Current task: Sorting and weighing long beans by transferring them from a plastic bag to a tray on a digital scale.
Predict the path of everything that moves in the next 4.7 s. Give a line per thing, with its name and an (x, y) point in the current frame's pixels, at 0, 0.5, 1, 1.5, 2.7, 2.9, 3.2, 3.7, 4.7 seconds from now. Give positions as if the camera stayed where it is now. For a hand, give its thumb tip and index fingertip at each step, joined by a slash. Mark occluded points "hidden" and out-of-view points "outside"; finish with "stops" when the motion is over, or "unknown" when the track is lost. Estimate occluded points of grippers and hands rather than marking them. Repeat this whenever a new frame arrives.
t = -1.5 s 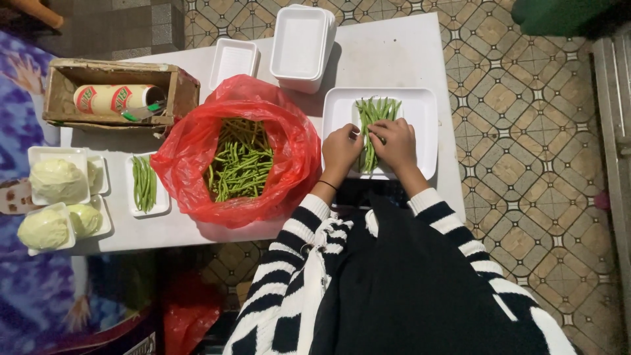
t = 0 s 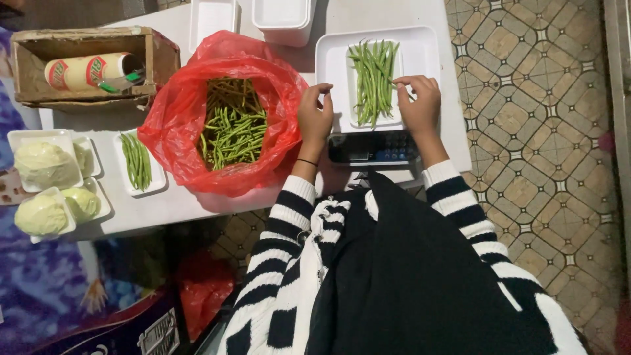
small bunch of green beans: hidden hidden hidden hidden hidden hidden hidden (222, 150) (220, 129)
left hand: (328, 95)/(332, 86) (333, 107)/(338, 101) (331, 116)/(338, 110) (347, 135)/(366, 138) (246, 142)/(238, 129) (241, 144)/(235, 133) (237, 150)/(234, 143) (229, 155)/(225, 148) (222, 123)/(230, 118)
right hand: (398, 86)/(393, 84) (410, 101)/(405, 99) (405, 115)/(400, 113) (378, 128)/(371, 131) (260, 136)/(257, 130) (251, 136)/(241, 127) (247, 130)/(241, 120) (241, 131)/(238, 125) (222, 122)/(223, 112)

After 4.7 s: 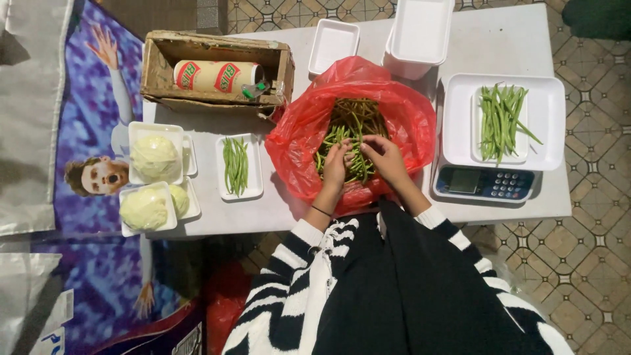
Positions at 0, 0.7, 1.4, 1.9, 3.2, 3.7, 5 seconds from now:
small bunch of green beans: (347, 150) (326, 140) (313, 138) (330, 132) (325, 134) (327, 133) (315, 141)
left hand: (345, 144)/(349, 140) (329, 141)/(335, 130) (316, 140)/(323, 130) (332, 133)/(338, 124) (327, 134)/(332, 125) (329, 136)/(335, 126) (317, 138)/(319, 129)
right hand: (361, 144)/(361, 134) (352, 118)/(348, 115) (348, 122)/(357, 124) (351, 130)/(352, 126) (327, 145)/(329, 136) (329, 145)/(330, 138) (355, 115)/(354, 108)

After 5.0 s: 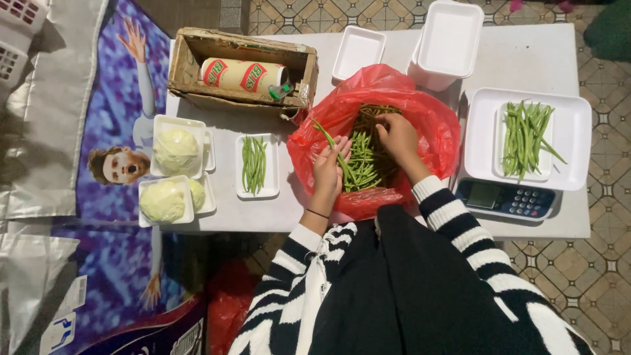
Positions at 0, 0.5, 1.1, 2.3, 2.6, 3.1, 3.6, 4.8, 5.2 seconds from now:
small bunch of green beans: (334, 148) (333, 147) (364, 147) (525, 138) (525, 149) (527, 147) (548, 144) (556, 133) (552, 140)
left hand: (337, 145)/(339, 136) (335, 142)/(336, 132) (369, 150)/(370, 141) (521, 150)/(525, 141) (532, 137)/(533, 131) (534, 137)/(524, 131) (557, 134)/(544, 129) (569, 141)/(555, 138) (557, 135)/(550, 130)
right hand: (377, 125)/(376, 118) (378, 129)/(381, 125) (377, 158)/(376, 151) (518, 164)/(517, 164) (563, 153)/(566, 146) (567, 164)/(565, 154) (584, 154)/(580, 150) (563, 126)/(561, 129) (550, 131)/(553, 130)

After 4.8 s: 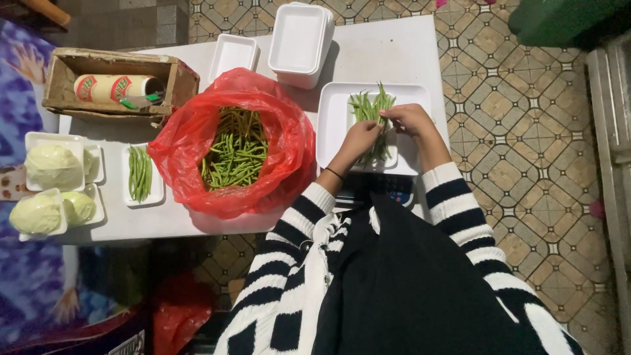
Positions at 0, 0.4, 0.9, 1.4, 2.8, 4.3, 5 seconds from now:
small bunch of green beans: (379, 120) (372, 127) (371, 129) (373, 127) (374, 129) (374, 132) hidden
left hand: (386, 126)/(384, 125) (361, 121)/(362, 117) (360, 125)/(357, 114) (365, 123)/(359, 109) (371, 129)/(358, 113) (348, 126)/(350, 116) (268, 149)/(267, 140)
right hand: (381, 113)/(385, 115) (375, 118)/(381, 117) (377, 119)/(384, 113) (381, 115)/(386, 107) (378, 120)/(383, 118) (396, 121)/(396, 114) (406, 144)/(400, 140)

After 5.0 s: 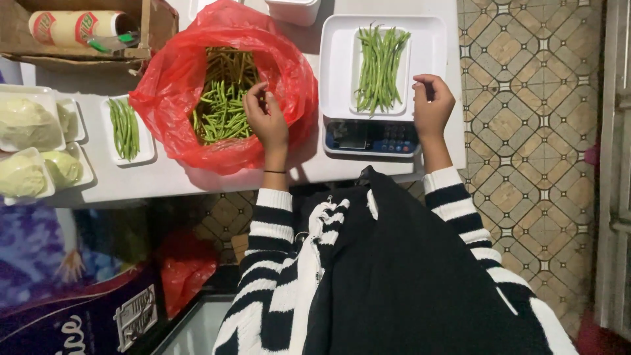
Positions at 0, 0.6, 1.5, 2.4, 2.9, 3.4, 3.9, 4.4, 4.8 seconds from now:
few long green beans: hidden hidden (233, 128) (168, 111) (178, 129) (185, 105) (209, 119) (186, 112) (180, 120)
left hand: (267, 93)/(266, 82) (264, 121)/(260, 114) (237, 128)/(235, 119) (175, 119)/(167, 109) (179, 129)/(171, 123) (188, 109)/(187, 100) (215, 116)/(213, 106) (200, 118)/(196, 106) (181, 121)/(182, 112)
right hand: (420, 84)/(414, 79) (410, 108)/(404, 102) (401, 129)/(396, 125) (261, 104)/(254, 98) (246, 107)/(248, 102) (225, 89)/(228, 82) (204, 111)/(203, 102) (181, 104)/(177, 100) (226, 89)/(229, 88)

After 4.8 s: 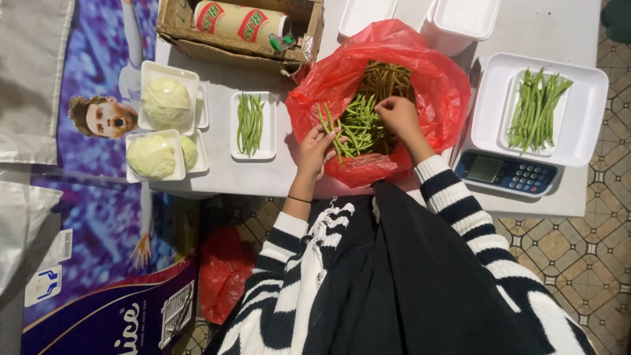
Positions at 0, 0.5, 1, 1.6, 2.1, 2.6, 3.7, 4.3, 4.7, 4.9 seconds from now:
few long green beans: (330, 131) (335, 131) (344, 123) (413, 131) (436, 124) (538, 109) (557, 110) (549, 114) stops
left hand: (334, 132)/(331, 123) (344, 133)/(336, 122) (353, 125)/(349, 115) (412, 132)/(407, 123) (435, 121)/(427, 111) (545, 105)/(525, 91) (559, 99)/(551, 89) (547, 104)/(537, 93) (549, 108)/(542, 100) (549, 106)/(542, 99)
right hand: (376, 108)/(376, 107) (369, 110)/(373, 112) (401, 94)/(402, 90) (429, 131)/(432, 120) (461, 139)/(460, 133) (542, 128)/(554, 118) (554, 126)/(564, 120) (569, 127)/(577, 114) (571, 123)/(581, 113) (565, 123)/(573, 112)

